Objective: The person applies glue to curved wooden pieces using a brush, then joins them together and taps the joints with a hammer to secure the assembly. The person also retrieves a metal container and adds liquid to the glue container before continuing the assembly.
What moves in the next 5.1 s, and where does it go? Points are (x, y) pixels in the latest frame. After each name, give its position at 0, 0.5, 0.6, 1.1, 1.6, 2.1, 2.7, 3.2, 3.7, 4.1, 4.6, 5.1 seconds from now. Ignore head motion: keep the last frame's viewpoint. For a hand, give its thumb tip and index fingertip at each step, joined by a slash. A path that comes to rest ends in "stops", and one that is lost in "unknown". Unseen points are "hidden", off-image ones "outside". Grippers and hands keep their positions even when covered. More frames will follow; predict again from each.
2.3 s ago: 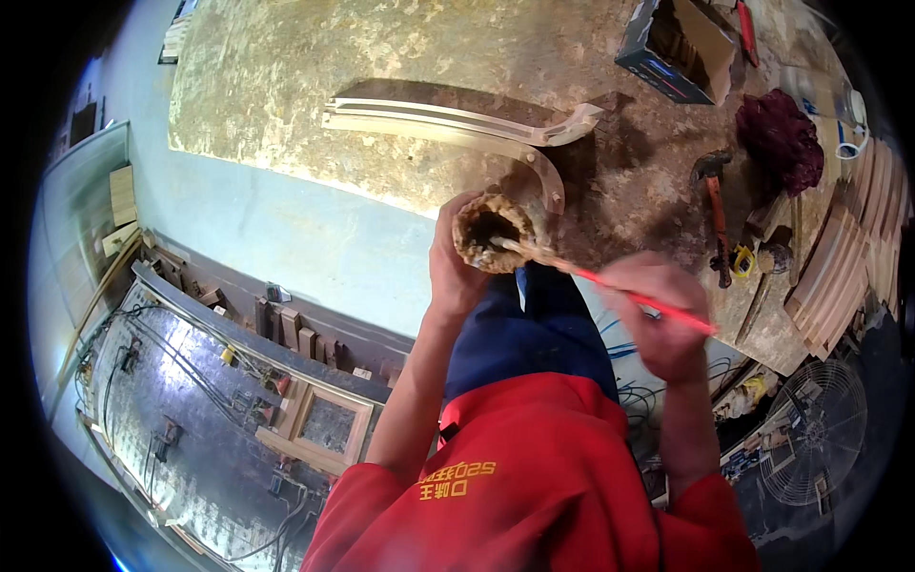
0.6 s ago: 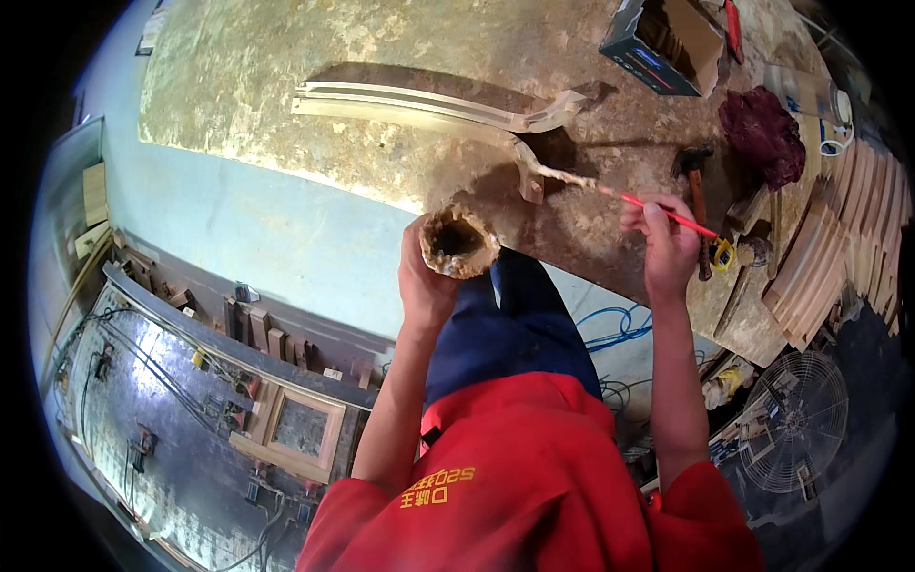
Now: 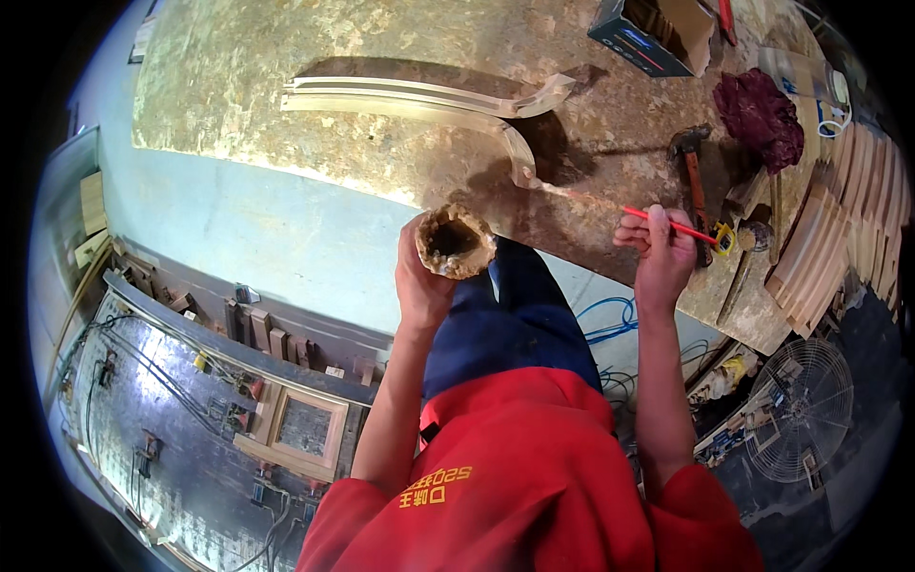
glue-crusted cup: (455, 242) (452, 243) (452, 243) (460, 242) (479, 227) (462, 238) (459, 238) (516, 120) outside stops
red-handled glue brush: (626, 210) (628, 210) (620, 208) (643, 224) (628, 223) (625, 214) (677, 126) hidden outside outside stops
wide curved wooden panel: hidden hidden hidden hidden hidden hidden hidden outside outside outside (203, 61) (538, 274)
left hand: (466, 252)/(434, 218) (467, 254)/(435, 222) (466, 253)/(434, 222) (474, 254)/(443, 217) (477, 236)/(452, 199) (469, 250)/(439, 216) (466, 252)/(433, 217) (506, 169)/(476, 114) (522, 28)/outside outside (149, 118)/(166, 116) (482, 247)/(503, 256)
right hand: (654, 206)/(642, 209) (657, 205)/(648, 213) (654, 204)/(643, 213) (667, 234)/(661, 236) (656, 222)/(645, 225) (642, 222)/(633, 216) (687, 139)/(675, 137) (616, 144)/(627, 128) (653, 87)/(660, 79) (611, 182)/(613, 178) (607, 181)/(617, 165) (555, 307)/(536, 252)

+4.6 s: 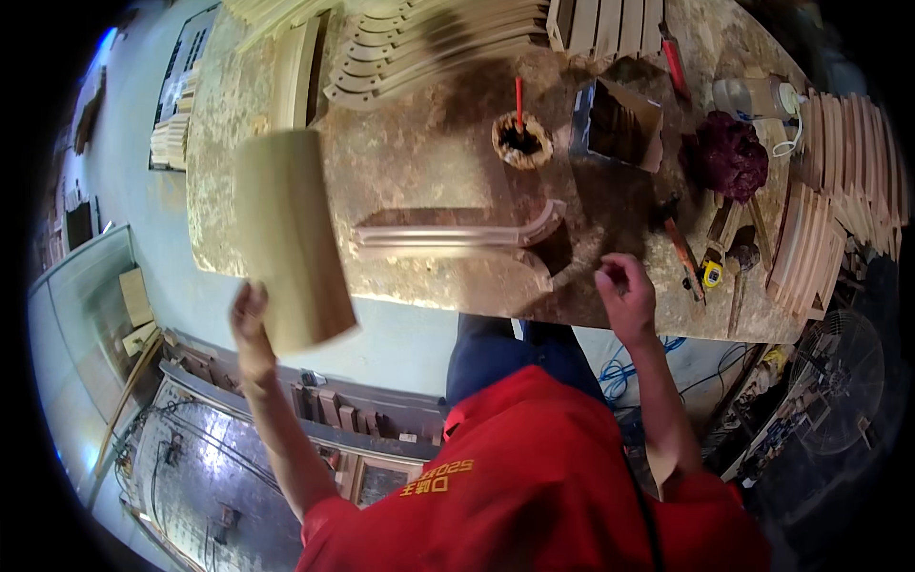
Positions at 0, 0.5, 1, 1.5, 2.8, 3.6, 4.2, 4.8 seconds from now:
red-handled glue brush: (519, 106) (519, 106) (519, 106) (519, 106) (539, 121) (610, 155) (535, 119) (630, 153)
long wooden leg with curved end: (460, 232) (460, 232) (411, 218) (321, 215) stops
long wooden leg with curved end: (457, 250) (457, 250) (409, 236) (322, 232) stops
wide curved wooden panel: (295, 240) (557, 364) (603, 288) (469, 269) (490, 244) (484, 262) (459, 255) (447, 246)
left hand: (261, 285)/(269, 277) (524, 351)/(537, 349) (401, 240)/(401, 209) (454, 295)/(434, 245) (531, 165)/(517, 130) (529, 256)/(512, 231) (494, 241)/(490, 225) (434, 266)/(427, 245)
right hand: (597, 281)/(602, 267) (573, 375)/(554, 351) (596, 305)/(601, 286) (485, 296)/(491, 274) (533, 133)/(541, 133) (647, 152)/(636, 156) (525, 121)/(530, 118) (676, 152)/(661, 150)

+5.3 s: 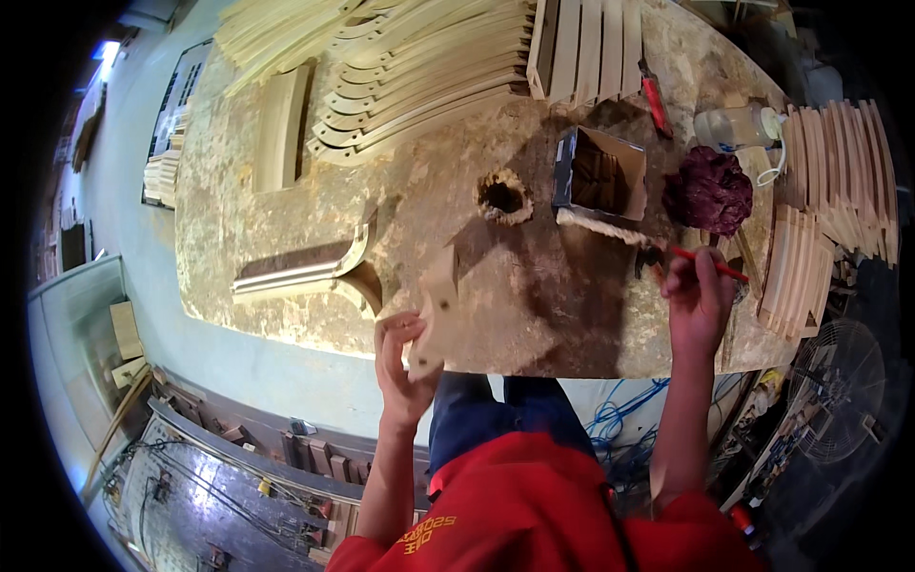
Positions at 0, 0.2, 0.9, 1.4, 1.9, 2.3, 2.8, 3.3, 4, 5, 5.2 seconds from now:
glue-crusted cup: (502, 197) (502, 197) (502, 197) (502, 197) (631, 321) (708, 475) (737, 490) (751, 489) (732, 531) outside outside
red-handled glue brush: (652, 243) (642, 252) (540, 196) (561, 216) (693, 422) (719, 530) (715, 546) (713, 527) (696, 563) outside outside
wide curved wooden panel: (433, 315) (450, 311) (443, 305) (478, 301) (478, 301) (478, 301) hidden hidden hidden hidden hidden
left hand: (431, 350)/(423, 330) (447, 360)/(431, 328) (442, 335)/(440, 323) (484, 238)/(465, 197) (601, 302)/(618, 272) (698, 448)/(719, 434) (725, 481)/(738, 470) (741, 482)/(750, 477) (725, 523)/(727, 522) outside outside
right hand: (706, 256)/(694, 251) (696, 268)/(686, 268) (531, 206)/(533, 196) (554, 219)/(553, 215) (671, 416)/(683, 411) (710, 526)/(710, 521) (704, 566)/(702, 561) (701, 540)/(702, 537) (694, 564)/(694, 561) outside outside

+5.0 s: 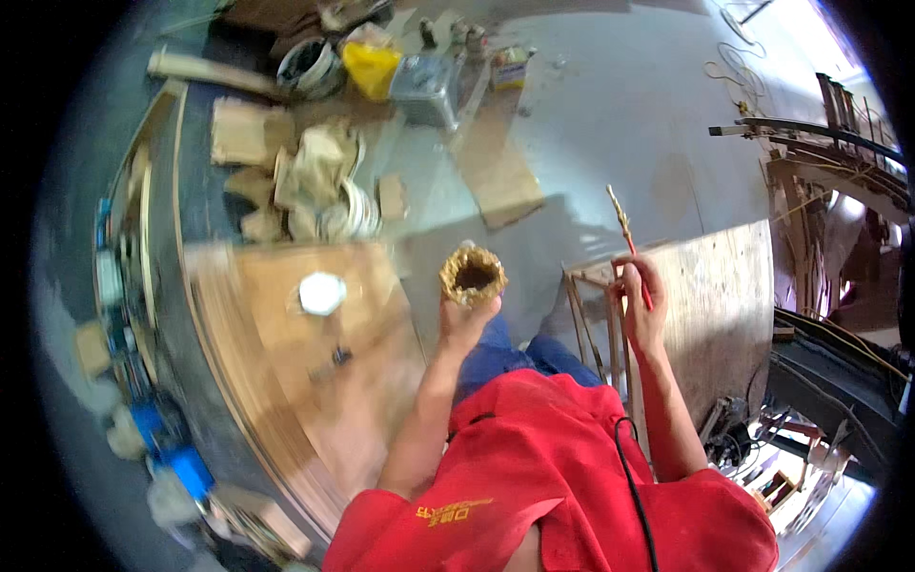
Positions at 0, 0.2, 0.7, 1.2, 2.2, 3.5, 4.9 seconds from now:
glue-crusted cup: (472, 276) (487, 183) (525, 115) (523, 120) (530, 107) stops
red-handled glue brush: (629, 243) (621, 190) (597, 157) (599, 143) (579, 115) hidden hidden
large silver metal can: (425, 90) (425, 90) (425, 90) (425, 90) (467, 79) (565, 99) (550, 77)
left hand: (500, 298)/(488, 270) (510, 204)/(494, 173) (525, 122)/(523, 106) (522, 122)/(521, 110) (478, 92)/(460, 96) (585, 48)/(584, 44) (521, 84)/(519, 91)
right hand: (630, 267)/(619, 264) (624, 207)/(612, 208) (571, 166)/(578, 159) (581, 148)/(584, 146) (561, 125)/(560, 120) (601, 163)/(596, 168) (622, 84)/(622, 93)

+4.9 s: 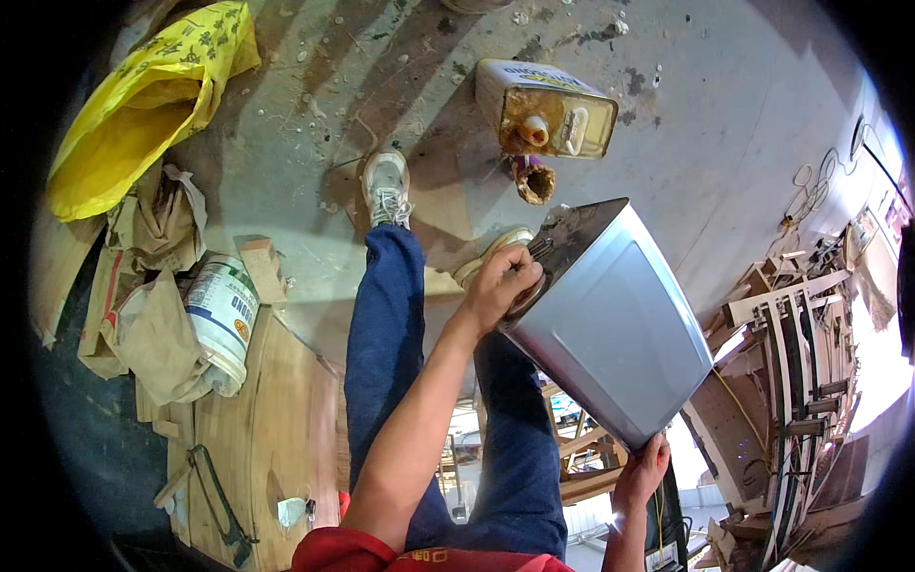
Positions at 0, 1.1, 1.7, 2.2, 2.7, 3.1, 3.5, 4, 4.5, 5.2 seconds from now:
large silver metal can: (608, 322) (602, 322) (602, 326) (598, 332) (597, 335) (596, 336) (595, 333) (568, 297) (536, 273) (567, 291)
left hand: (541, 268)/(524, 283) (525, 260)/(513, 275) (524, 260)/(511, 278) (524, 265)/(510, 278) (526, 269)/(507, 288) (525, 270)/(507, 288) (532, 277)/(511, 290) (578, 317)/(545, 314) (566, 316)/(540, 312) (574, 336)/(557, 298)
right hand: (663, 437)/(650, 437) (661, 459)/(646, 462) (658, 464)/(643, 465) (653, 471)/(642, 463) (650, 471)/(636, 470) (649, 473)/(634, 473) (652, 462)/(639, 463) (614, 379)/(605, 376) (565, 335)/(555, 337) (673, 308)/(667, 288)

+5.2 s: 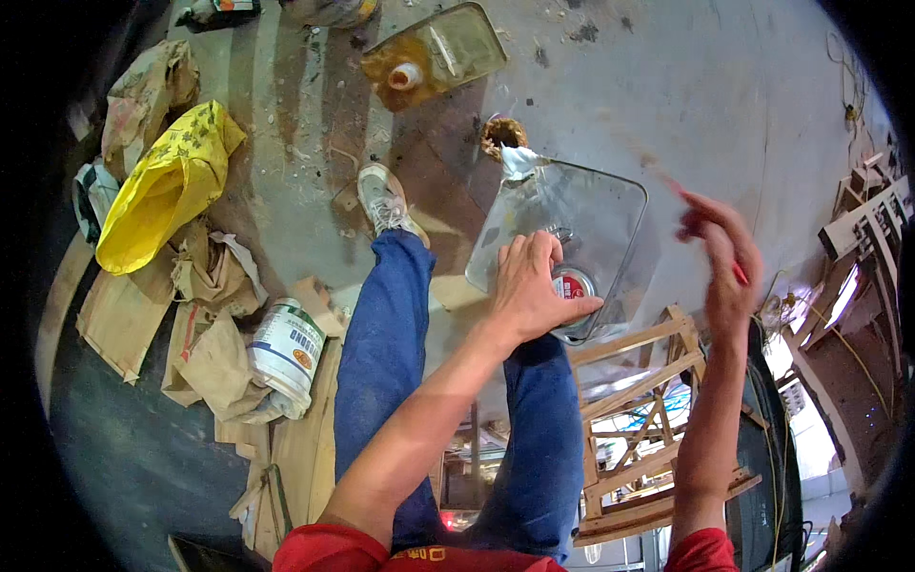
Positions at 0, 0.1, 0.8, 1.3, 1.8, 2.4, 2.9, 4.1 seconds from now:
red-handled glue brush: (689, 200) (579, 171) (543, 143) (559, 161) (558, 180) (555, 191) (544, 201) (552, 213)
large silver metal can: (560, 246) (553, 248) (582, 325) (338, 338) (250, 227) stops
small gold tin with spout: (435, 56) (435, 56) (435, 56) (435, 56) (435, 56) (447, 52) (404, 106) (437, 195)
left hand: (596, 305)/(555, 258) (598, 305)/(560, 259) (602, 416)/(579, 403) (326, 393)/(297, 405) (226, 293)/(215, 285) (455, 78)/(456, 16) (374, 224)/(385, 180) (406, 245)/(383, 191)
right hand: (710, 224)/(692, 198) (610, 191)/(591, 176) (552, 147)/(545, 146) (577, 159)/(561, 160) (584, 185)/(568, 181) (579, 203)/(565, 197) (566, 220)/(554, 212) (567, 243)/(560, 230)

